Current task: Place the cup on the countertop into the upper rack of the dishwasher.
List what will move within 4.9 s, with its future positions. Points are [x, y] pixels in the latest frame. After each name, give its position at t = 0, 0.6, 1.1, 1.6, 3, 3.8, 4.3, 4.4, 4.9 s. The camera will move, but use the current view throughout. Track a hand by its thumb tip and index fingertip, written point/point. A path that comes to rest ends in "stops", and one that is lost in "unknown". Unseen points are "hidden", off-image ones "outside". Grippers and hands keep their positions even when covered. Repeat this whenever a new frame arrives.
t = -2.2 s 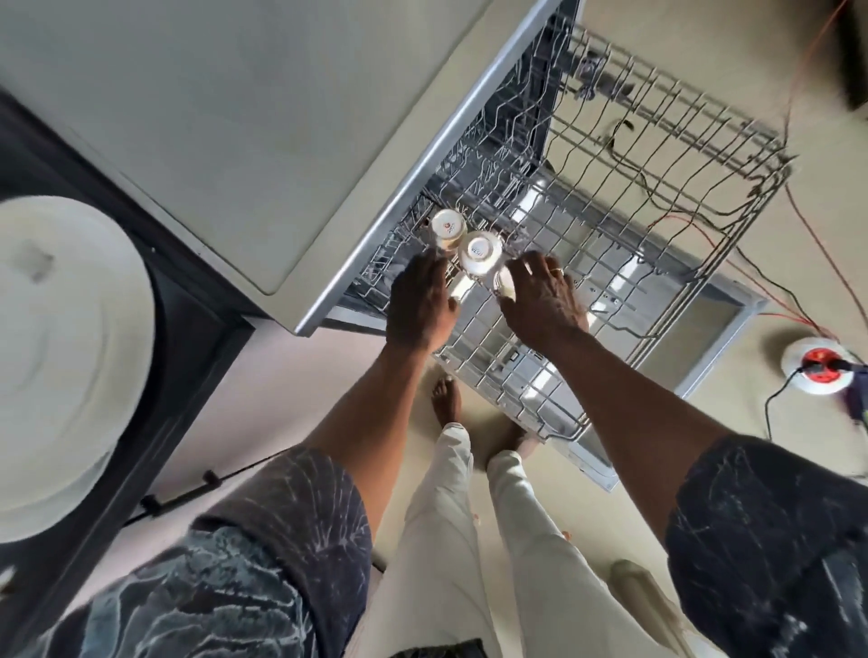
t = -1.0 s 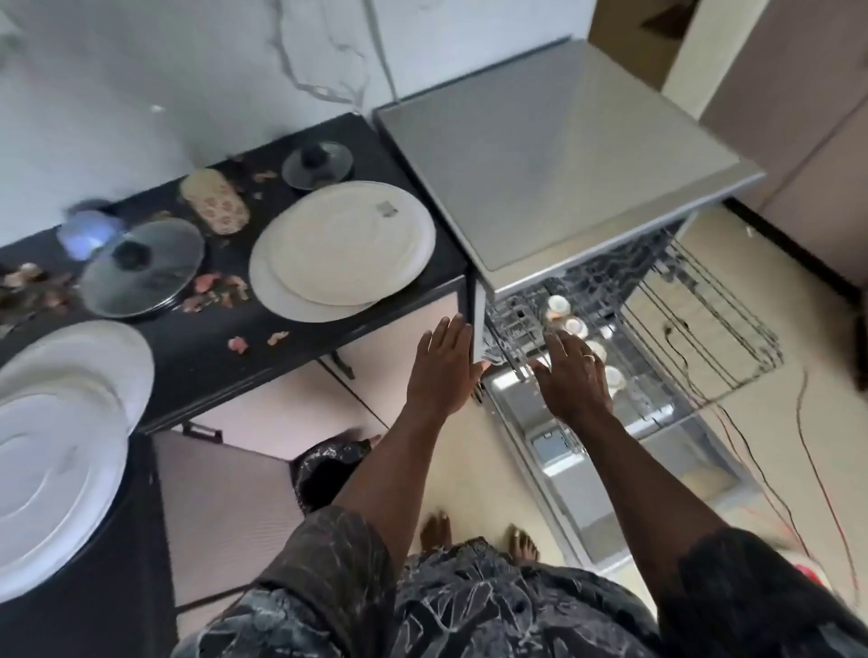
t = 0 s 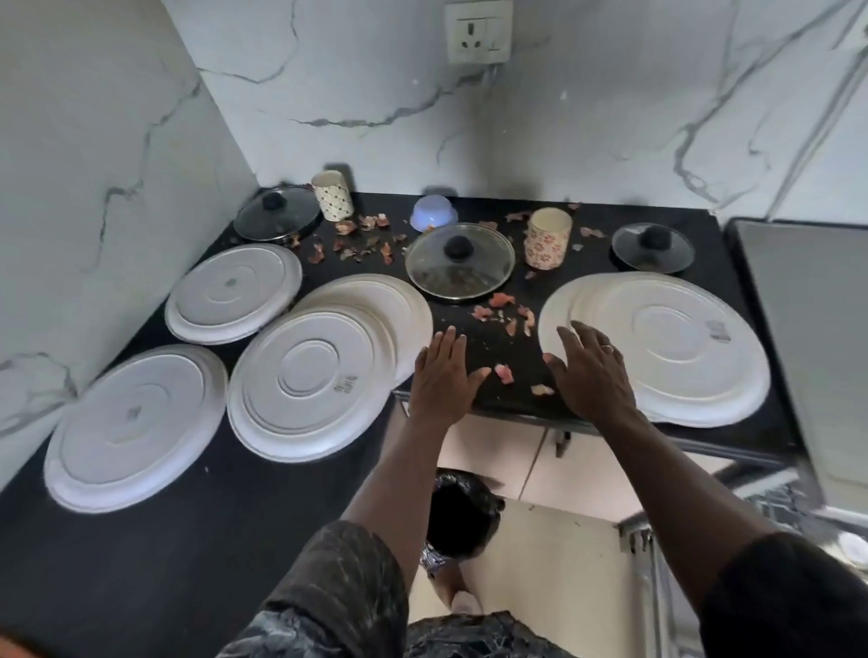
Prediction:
cream polka-dot cup: [332, 195] [332, 195] [332, 195] [332, 195] [381, 214] [451, 269] [532, 340] [563, 372] [763, 539]
red floral cup: [547, 237] [547, 237] [547, 237] [538, 238] [525, 237] [532, 278] [629, 369] [662, 404] outside
left hand: [484, 366]/[458, 334] [438, 298]/[418, 273] [397, 235]/[377, 209] [362, 199]/[343, 172] [391, 218]/[377, 188] [465, 281]/[459, 241] [554, 354]/[543, 301] [585, 386]/[573, 329] [773, 570]/[805, 495]
right hand: [551, 357]/[563, 330] [496, 291]/[506, 268] [516, 248]/[532, 212] [529, 250]/[532, 216] [519, 245]/[525, 207] [527, 288]/[536, 243] [626, 379]/[640, 322] [656, 415]/[674, 356] outside

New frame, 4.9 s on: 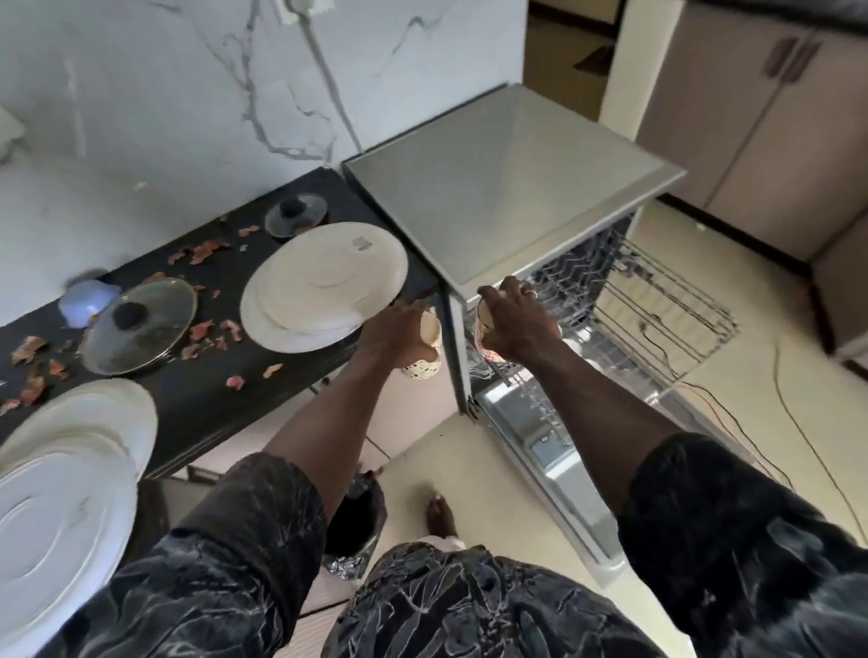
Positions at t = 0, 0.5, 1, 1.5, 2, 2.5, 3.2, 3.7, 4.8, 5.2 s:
cream polka-dot cup: [423, 346] [531, 329] [571, 316] [594, 318] [587, 321] [586, 319] [589, 315] [582, 310] stops
red floral cup: [490, 334] [587, 353] [623, 362] [626, 345] [614, 338] [608, 339] [607, 340] [617, 345] stops
left hand: [436, 358]/[428, 305] [532, 340]/[545, 301] [561, 327]/[581, 292] [576, 322]/[606, 302] [565, 327]/[601, 306] [562, 318]/[598, 306] [574, 320]/[600, 292] [560, 341]/[571, 309] [427, 352]/[412, 311] [308, 379]/[274, 349]
right hand: [487, 342]/[484, 296] [585, 360]/[598, 315] [611, 367]/[637, 341] [622, 355]/[640, 328] [609, 347]/[629, 323] [601, 348]/[621, 325] [599, 348]/[622, 323] [599, 359]/[616, 338] [487, 329]/[509, 312] [389, 324]/[404, 306]

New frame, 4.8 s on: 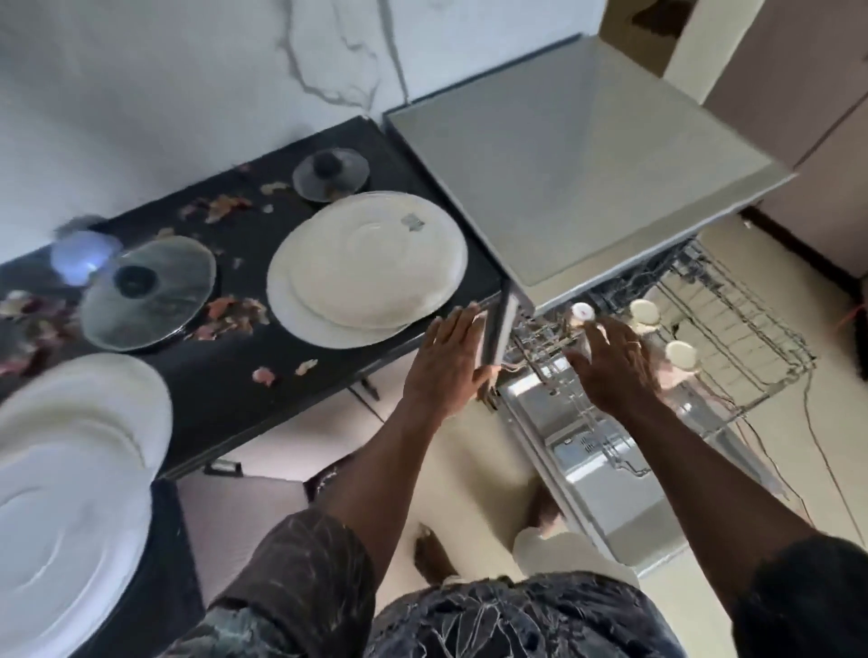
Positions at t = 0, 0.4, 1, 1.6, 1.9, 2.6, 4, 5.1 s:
small blue bowl: [84, 255] [84, 255] [84, 255] [84, 255] [84, 255] [84, 255] [104, 222] [292, 265]
small glass lid with black knob: [330, 174] [330, 174] [330, 174] [330, 174] [330, 174] [330, 174] [301, 156] [402, 255]
left hand: [491, 368]/[476, 316] [354, 390]/[315, 350] [253, 438]/[182, 413] [178, 369]/[125, 342] [153, 333]/[108, 307] [135, 243]/[91, 228] [126, 234]/[85, 199] [315, 282]/[294, 230]
right hand: [565, 349]/[586, 327] [453, 333]/[467, 309] [339, 353]/[339, 313] [272, 306]/[286, 275] [253, 285]/[268, 256] [260, 193]/[275, 173] [307, 160]/[296, 149] [419, 255]/[404, 247]

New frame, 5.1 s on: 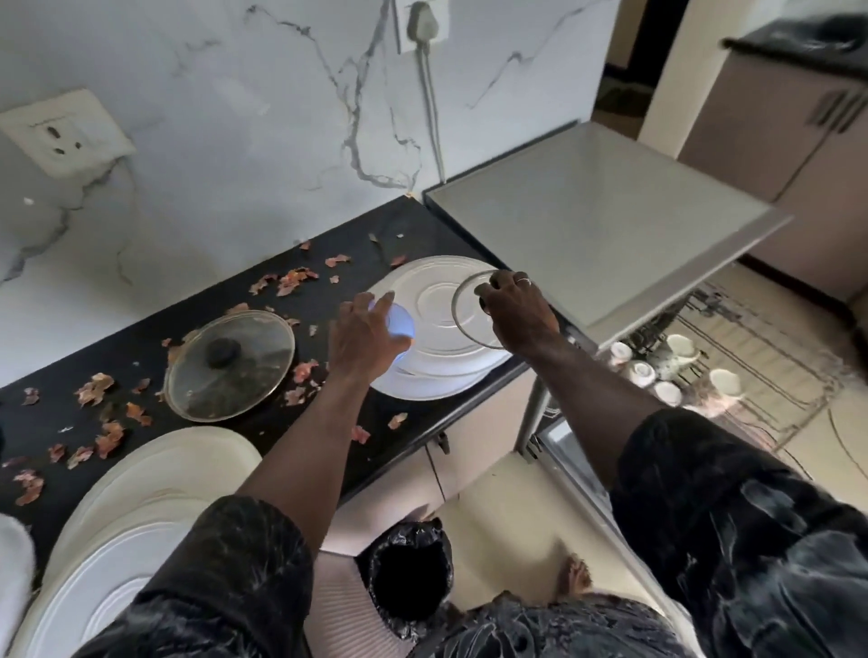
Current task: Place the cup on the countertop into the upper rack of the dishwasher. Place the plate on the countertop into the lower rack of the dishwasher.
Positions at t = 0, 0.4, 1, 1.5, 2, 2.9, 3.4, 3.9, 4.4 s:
small blue bowl: [393, 324] [544, 316] [746, 351] [774, 339] [747, 316] [716, 328] [717, 328] [776, 319] [776, 319]
small glass lid with black knob: [491, 308] [644, 326] [863, 384] outside [798, 352] [761, 357] [762, 356] [801, 355] [801, 355]
left hand: [412, 338]/[389, 293] [546, 332]/[528, 286] [725, 370]/[726, 319] [747, 365]/[754, 322] [727, 337]/[737, 306] [691, 353]/[704, 325] [698, 350]/[702, 319] [725, 381]/[721, 359] [748, 471]/[713, 439]
right hand: [506, 306]/[489, 301] [655, 330]/[634, 311] [863, 401]/[845, 371] [867, 408]/[860, 390] [801, 361]/[794, 353] [752, 373]/[752, 366] [751, 367]/[759, 361] [794, 419]/[790, 405] [857, 441]/[841, 425]

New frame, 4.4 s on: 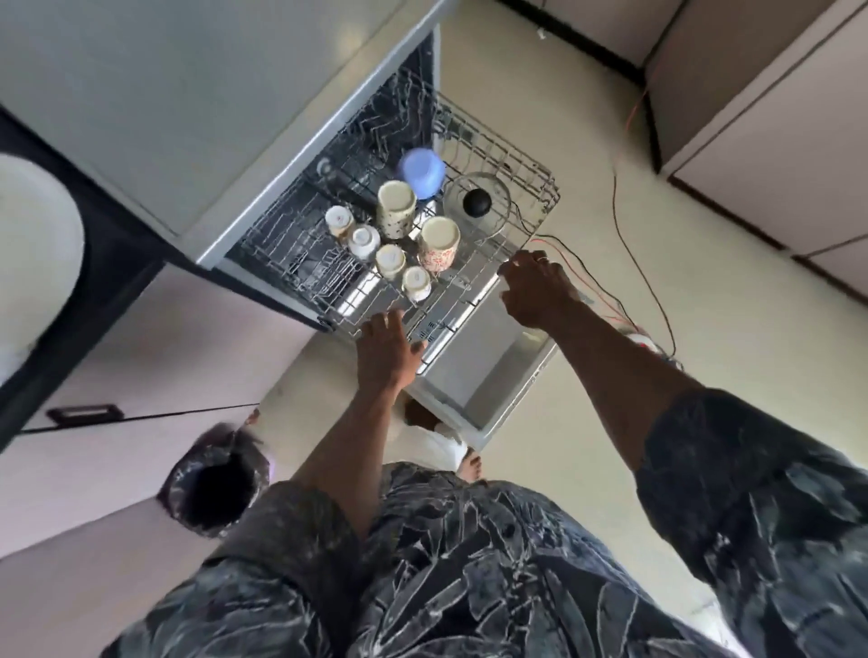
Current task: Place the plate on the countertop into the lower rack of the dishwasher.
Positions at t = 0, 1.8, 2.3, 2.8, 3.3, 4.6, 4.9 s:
upper wire dishwasher rack: [414, 233] [400, 221] [391, 219] [373, 205] [346, 189] [311, 169] [306, 167]
left hand: [422, 343]/[394, 316] [465, 320]/[468, 314] [455, 324]/[458, 314] [438, 308]/[441, 294] [418, 284]/[412, 271] [326, 212]/[316, 197] [333, 217]/[324, 202]
right hand: [508, 288]/[504, 270] [513, 256]/[518, 259] [521, 252]/[513, 256] [504, 233]/[485, 236] [477, 216]/[455, 212] [389, 152]/[361, 145] [387, 146]/[358, 142]

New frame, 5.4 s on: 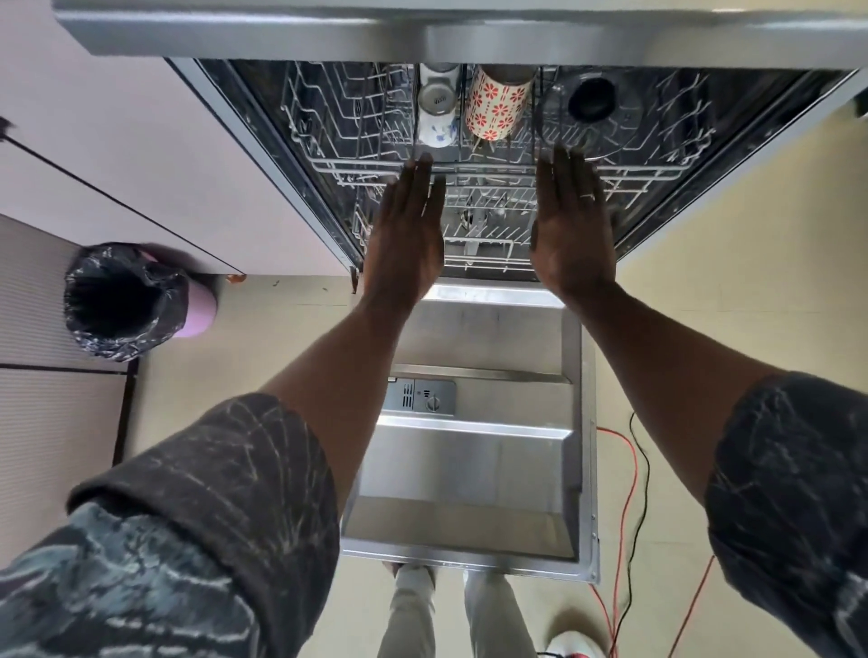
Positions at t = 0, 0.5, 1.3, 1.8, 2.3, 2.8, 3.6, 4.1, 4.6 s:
lower wire dishwasher rack: [486, 233] [486, 233] [476, 227] [474, 252] [472, 290] [472, 323] [464, 383] [466, 385] [465, 392]
left hand: [427, 224]/[433, 172] [453, 291]/[446, 265] [457, 297]/[457, 253] [453, 351]/[454, 304] [449, 412]/[451, 365] [445, 465]/[448, 418] [436, 558]/[440, 497] [437, 571]/[440, 508] [446, 554]/[438, 488]
right hand: [549, 220]/[551, 159] [529, 281]/[521, 248] [508, 288]/[498, 258] [505, 342]/[498, 308] [501, 402]/[495, 368] [496, 459]/[490, 421] [486, 546]/[488, 504] [486, 560]/[488, 512] [491, 543]/[503, 506]

